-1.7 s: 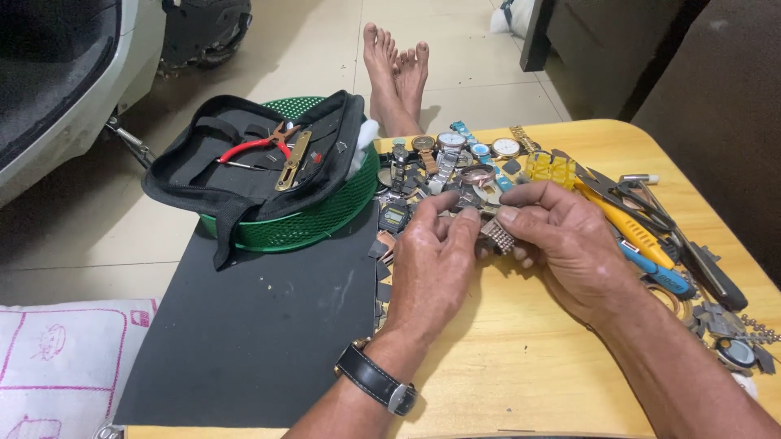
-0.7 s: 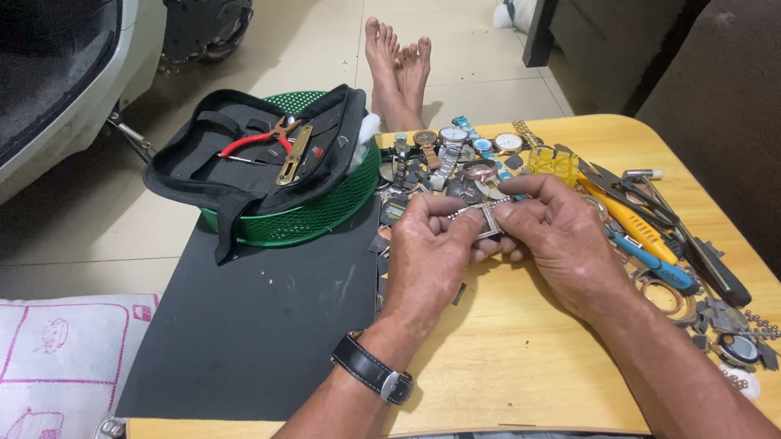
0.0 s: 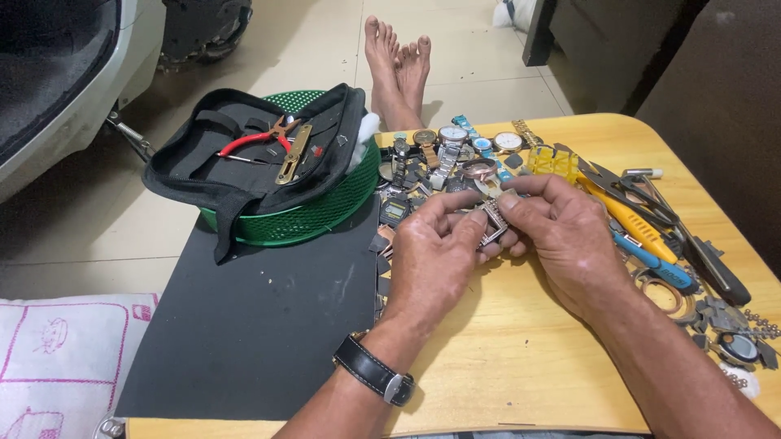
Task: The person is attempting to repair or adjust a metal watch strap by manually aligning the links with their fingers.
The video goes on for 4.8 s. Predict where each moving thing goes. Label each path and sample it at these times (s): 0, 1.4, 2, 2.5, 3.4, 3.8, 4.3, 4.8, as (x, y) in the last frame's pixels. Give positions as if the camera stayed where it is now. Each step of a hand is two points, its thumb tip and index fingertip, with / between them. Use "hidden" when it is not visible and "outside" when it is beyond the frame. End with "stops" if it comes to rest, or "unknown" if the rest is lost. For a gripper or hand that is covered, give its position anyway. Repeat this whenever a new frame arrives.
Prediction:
silver rectangular watch with metal link strap: (488, 224) (481, 213) (487, 219) (492, 220) (502, 233) (497, 231) stops
left hand: (479, 218)/(474, 196) (462, 211)/(461, 191) (478, 217)/(469, 198) (483, 220)/(476, 201) (489, 232)/(495, 215) (485, 229)/(491, 213) (492, 229)/(496, 213) (491, 227)/(492, 210)
right hand: (503, 199)/(507, 185) (507, 197)/(513, 197) (507, 200)/(511, 185) (504, 205)/(512, 185) (519, 207)/(511, 186) (515, 210)/(510, 194) (510, 210)/(507, 203) (513, 209)/(507, 213)

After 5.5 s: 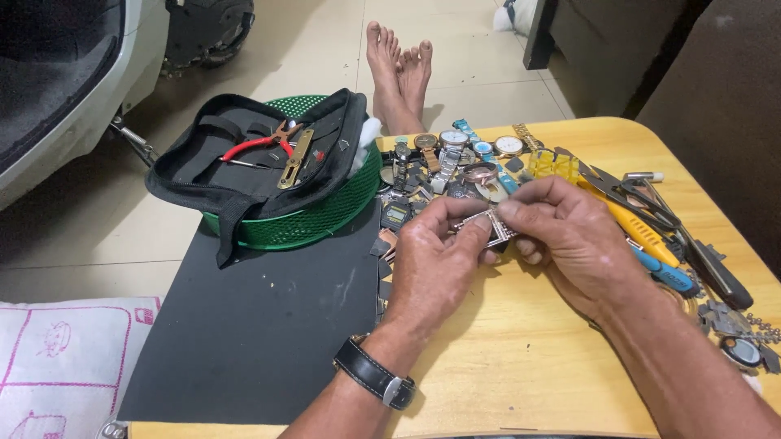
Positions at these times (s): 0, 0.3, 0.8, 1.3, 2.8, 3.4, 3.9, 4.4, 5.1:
right hand: (513, 209)/(515, 198) (516, 209)/(504, 201) (516, 218)/(502, 200) (513, 220)/(501, 198) (511, 226)/(501, 192) (510, 215)/(499, 191) (512, 215)/(503, 189) (512, 216)/(505, 184) (508, 222)/(503, 188)

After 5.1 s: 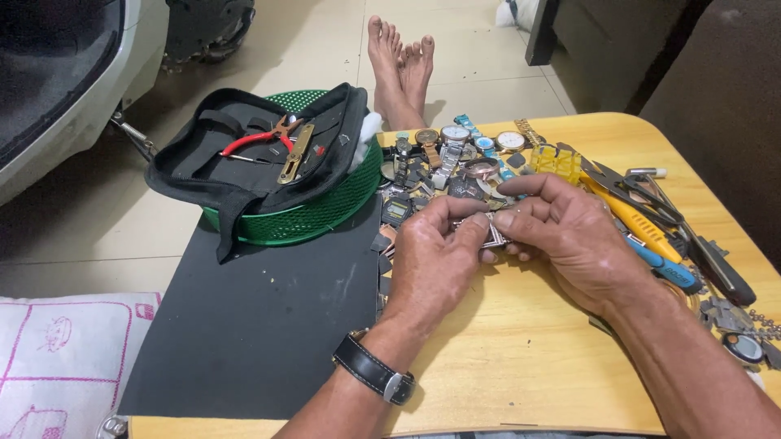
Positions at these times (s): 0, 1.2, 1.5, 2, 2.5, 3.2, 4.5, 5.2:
silver rectangular watch with metal link strap: (491, 230) (493, 234) (490, 231) (491, 232) (484, 222) (489, 222) (484, 216) (493, 217)
left hand: (482, 226)/(487, 215) (486, 227)/(492, 219) (483, 225)/(488, 216) (486, 225)/(490, 217) (468, 217)/(478, 198) (473, 219)/(484, 201) (470, 218)/(476, 193) (488, 228)/(487, 201)
right hand: (509, 220)/(504, 185) (513, 221)/(508, 196) (510, 223)/(502, 189) (507, 221)/(507, 199) (510, 217)/(507, 186) (519, 204)/(517, 189) (509, 208)/(507, 199) (516, 207)/(516, 192)

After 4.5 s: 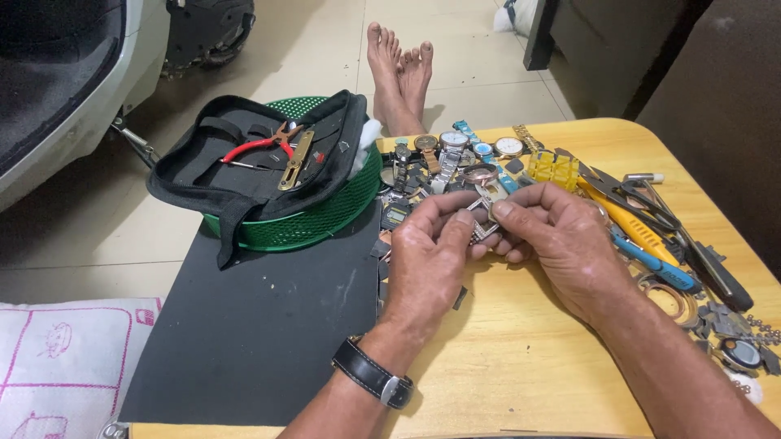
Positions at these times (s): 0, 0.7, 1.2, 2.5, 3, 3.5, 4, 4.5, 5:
silver rectangular watch with metal link strap: (482, 219) (491, 220) (492, 223) (496, 226) (496, 236) (487, 217) (484, 215) (491, 217) (502, 212)
left hand: (469, 221)/(474, 196) (486, 231)/(485, 205) (486, 231)/(481, 203) (483, 233)/(482, 203) (488, 247)/(486, 206) (480, 242)/(472, 200) (479, 232)/(473, 202) (475, 228)/(474, 203) (485, 244)/(484, 200)
right hand: (507, 211)/(505, 203) (514, 210)/(514, 195) (518, 209)/(514, 193) (512, 202)/(514, 192) (496, 216)/(499, 196) (505, 220)/(499, 189) (499, 222)/(494, 196) (514, 205)/(507, 191) (494, 221)/(504, 192)

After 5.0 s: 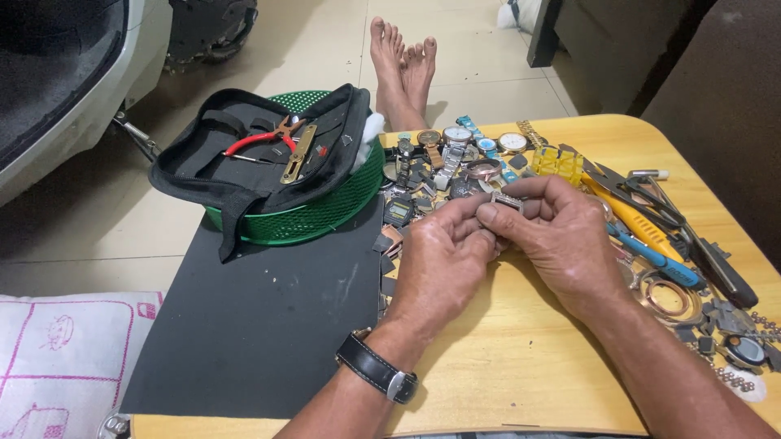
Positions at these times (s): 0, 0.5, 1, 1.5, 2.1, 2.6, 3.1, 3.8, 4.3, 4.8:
silver rectangular watch with metal link strap: (504, 209) (493, 209) (494, 214) (494, 213) (493, 207) (501, 220) (503, 231) (485, 220) (485, 216) (491, 216)
left hand: (487, 240)/(486, 196) (476, 236)/(480, 201) (484, 233)/(478, 200) (486, 228)/(480, 197) (483, 220)/(476, 194) (494, 231)/(495, 205) (489, 233)/(494, 212) (484, 221)/(466, 192) (474, 216)/(473, 191) (484, 223)/(476, 195)
right hand: (496, 218)/(506, 188) (499, 220)/(500, 191) (513, 213)/(509, 187) (504, 232)/(495, 195) (503, 229)/(503, 210) (516, 210)/(519, 203) (521, 210)/(517, 174) (514, 220)/(504, 202) (514, 224)/(505, 209) (517, 211)/(516, 212)

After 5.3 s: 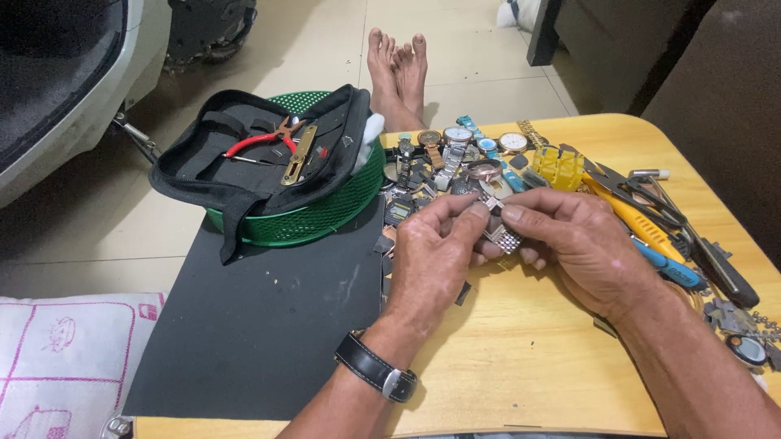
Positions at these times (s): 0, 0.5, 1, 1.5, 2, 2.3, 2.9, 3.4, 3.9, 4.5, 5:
silver rectangular watch with metal link strap: (495, 224) (500, 226) (512, 226) (504, 221) (503, 221) (501, 219) (493, 221) (490, 221) (488, 223) (487, 221) (500, 234)
left hand: (483, 217)/(481, 199) (483, 217)/(490, 199) (498, 222)/(505, 205) (491, 215)/(496, 200) (491, 218)/(494, 202) (485, 215)/(491, 201) (477, 211)/(483, 208) (476, 211)/(483, 210) (478, 212)/(484, 212) (474, 211)/(483, 213) (490, 220)/(497, 220)
right hand: (518, 217)/(505, 211) (518, 210)/(502, 214) (526, 204)/(516, 217) (528, 211)/(517, 221) (529, 209)/(515, 217) (536, 203)/(539, 216) (529, 210)/(531, 184) (518, 214)/(513, 213) (514, 209)/(510, 209) (512, 212)/(499, 216) (509, 209)/(513, 225)

